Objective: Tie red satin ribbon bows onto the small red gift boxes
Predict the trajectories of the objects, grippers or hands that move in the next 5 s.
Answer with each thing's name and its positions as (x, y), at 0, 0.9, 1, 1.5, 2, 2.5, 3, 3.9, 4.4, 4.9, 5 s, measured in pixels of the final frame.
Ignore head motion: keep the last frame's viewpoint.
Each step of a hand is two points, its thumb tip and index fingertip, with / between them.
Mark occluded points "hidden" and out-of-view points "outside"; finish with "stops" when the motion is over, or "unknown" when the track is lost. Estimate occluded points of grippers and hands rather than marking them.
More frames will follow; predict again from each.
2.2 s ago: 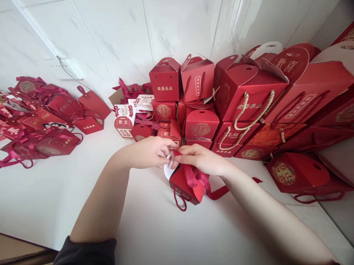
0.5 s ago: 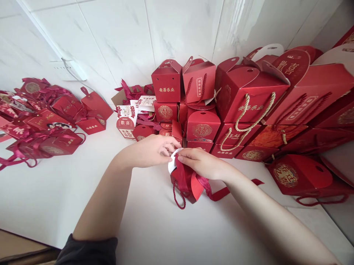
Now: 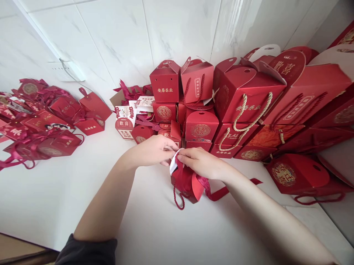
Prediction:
small red gift box with cord handles: (188, 182) (189, 181) (189, 181) (189, 181) (191, 178) (191, 178) (188, 175) (195, 181) (197, 189) (195, 188) (194, 182)
red satin ribbon: (196, 175) (197, 173) (197, 173) (196, 172) (195, 168) (202, 173) (187, 163) (193, 163) (194, 168) (198, 140) (198, 131)
left hand: (179, 157)/(182, 161) (181, 156)/(184, 157) (181, 154)/(183, 157) (176, 155)/(176, 157) (145, 138)/(144, 139) (186, 166)/(178, 167) (175, 157)/(163, 162) (177, 142)/(169, 162) (164, 127)/(170, 122) (191, 105)/(188, 109) (201, 102)/(195, 110)
right hand: (180, 155)/(186, 166) (184, 156)/(186, 166) (184, 156)/(185, 167) (181, 156)/(187, 165) (198, 145)/(199, 153) (212, 179)/(226, 176) (205, 164)/(209, 167) (211, 140)/(216, 154) (231, 121)/(221, 128) (227, 89)/(216, 101) (224, 88)/(214, 101)

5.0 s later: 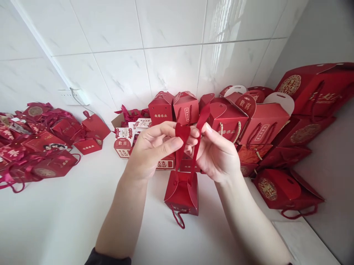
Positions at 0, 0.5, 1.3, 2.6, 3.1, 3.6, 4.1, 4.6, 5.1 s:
small red gift box with cord handles: (183, 194) (182, 186) (183, 199) (186, 193) (185, 193) (185, 193) (187, 190) stops
red satin ribbon: (185, 156) (181, 150) (195, 164) (186, 159) (184, 160) (185, 160) (188, 155) stops
left hand: (185, 138)/(183, 141) (185, 130)/(175, 133) (194, 205)/(202, 186) (188, 137)/(194, 134) (190, 144)/(182, 152) (192, 149)/(187, 152) (191, 149)/(189, 149) (191, 152)/(190, 146) (187, 146)/(191, 145)
right hand: (201, 127)/(196, 134) (193, 131)/(188, 138) (207, 133)/(210, 132) (193, 142)/(196, 139) (185, 160)/(193, 158) (188, 157)/(193, 150) (194, 145)/(198, 149) (193, 142)/(196, 146) (192, 143)/(193, 147)

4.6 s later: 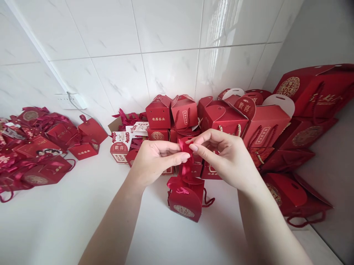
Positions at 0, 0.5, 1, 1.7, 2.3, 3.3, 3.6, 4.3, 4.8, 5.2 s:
small red gift box with cord handles: (186, 199) (186, 198) (185, 199) (189, 202) (190, 204) (193, 206) (194, 214) (196, 210) (197, 217) (200, 218)
red satin ribbon: (186, 160) (187, 161) (185, 160) (200, 154) (200, 155) (211, 161) (200, 173) (207, 172) (212, 171) (197, 165)
left hand: (190, 157)/(189, 150) (185, 151)/(190, 149) (190, 152)/(190, 154) (199, 196)/(200, 170) (196, 200)/(199, 182) (196, 192)/(196, 190) (194, 203)/(198, 197) (196, 204)/(199, 203) (197, 204)/(201, 197) (200, 205)/(204, 203)
right hand: (191, 146)/(194, 150) (190, 148)/(192, 151) (195, 144)/(192, 140) (208, 123)/(205, 128) (209, 116)/(210, 124) (224, 120)/(225, 129) (196, 132)/(201, 141) unknown

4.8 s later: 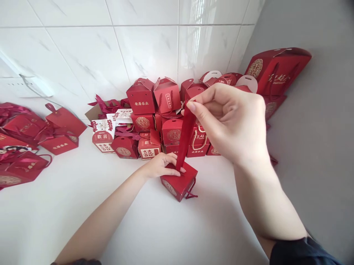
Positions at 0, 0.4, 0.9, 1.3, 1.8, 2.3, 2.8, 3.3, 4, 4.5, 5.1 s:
small red gift box with cord handles: (179, 181) (182, 183) (182, 182) (175, 184) (176, 183) (175, 184) (176, 185) (176, 183) (177, 179) (177, 179) (175, 170)
red satin ribbon: (185, 137) (177, 140) (176, 171) (168, 172) (172, 171) (172, 168) (174, 167) (173, 166) (175, 165) (172, 165) (170, 172)
left hand: (181, 176)/(185, 171) (183, 177)/(187, 174) (185, 178)/(188, 175) (175, 178)/(180, 179) (176, 177)/(180, 178) (179, 175)/(180, 179) (177, 174)/(181, 181) (178, 168)/(182, 180) (174, 163)/(176, 166) (177, 169)/(178, 170) (174, 164)/(178, 164)
right hand: (188, 103)/(192, 111) (172, 104)/(172, 110) (189, 160)/(193, 166) (183, 180)/(194, 182) (184, 170)/(182, 169) (168, 166)/(168, 172) (161, 155)/(163, 161) (176, 152)/(177, 158) (190, 180)/(193, 181) (187, 182)/(183, 187) (184, 158)/(179, 161)

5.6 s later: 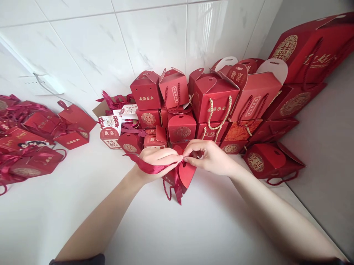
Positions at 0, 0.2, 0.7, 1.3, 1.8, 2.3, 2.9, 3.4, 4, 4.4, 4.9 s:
small red gift box with cord handles: (180, 171) (180, 166) (181, 171) (184, 173) (186, 177) (187, 176) (187, 177) (184, 177) (183, 176) (181, 178) (177, 179)
red satin ribbon: (176, 166) (177, 166) (178, 168) (184, 164) (187, 163) (187, 163) (183, 169) (181, 172) (182, 170) (180, 172) (176, 174)
left hand: (177, 161)/(183, 161) (177, 161)/(181, 161) (178, 163)/(183, 164) (179, 166)/(184, 166) (181, 166)/(187, 167) (183, 165)/(185, 165) (170, 167)/(165, 181) (164, 170)/(160, 181) (165, 166)/(165, 170) (169, 174)/(156, 185) (166, 175)/(159, 184)
right hand: (186, 159)/(184, 160) (192, 153)/(190, 153) (192, 161)/(189, 159) (202, 145)/(195, 143) (197, 152)/(196, 158) (191, 164)/(193, 168) (192, 163)/(202, 165) unknown

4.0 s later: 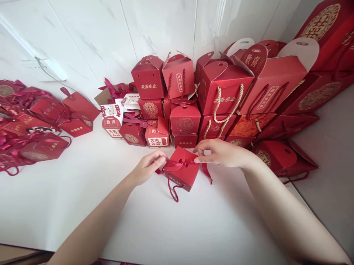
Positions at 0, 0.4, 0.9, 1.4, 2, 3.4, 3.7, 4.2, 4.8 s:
small red gift box with cord handles: (182, 169) (180, 171) (176, 172) (174, 174) (176, 184) (180, 175) stops
red satin ribbon: (181, 163) (179, 165) (175, 167) (174, 169) (175, 175) (178, 171) (178, 172) (180, 171) (180, 168)
left hand: (164, 157)/(164, 162) (168, 166)/(155, 176) (165, 167)/(157, 175) (165, 167)/(152, 175) (165, 168)/(159, 176) (166, 179)/(162, 189) (165, 187)/(166, 187) (178, 173)/(178, 173) (178, 171)/(179, 170)
right hand: (195, 160)/(206, 161) (192, 157)/(202, 159) (185, 164)/(193, 169) (187, 165)/(200, 171) (188, 175)/(200, 181) (191, 166)/(201, 168) (189, 166)/(199, 169) (188, 167)/(200, 168) (191, 168)/(198, 172)

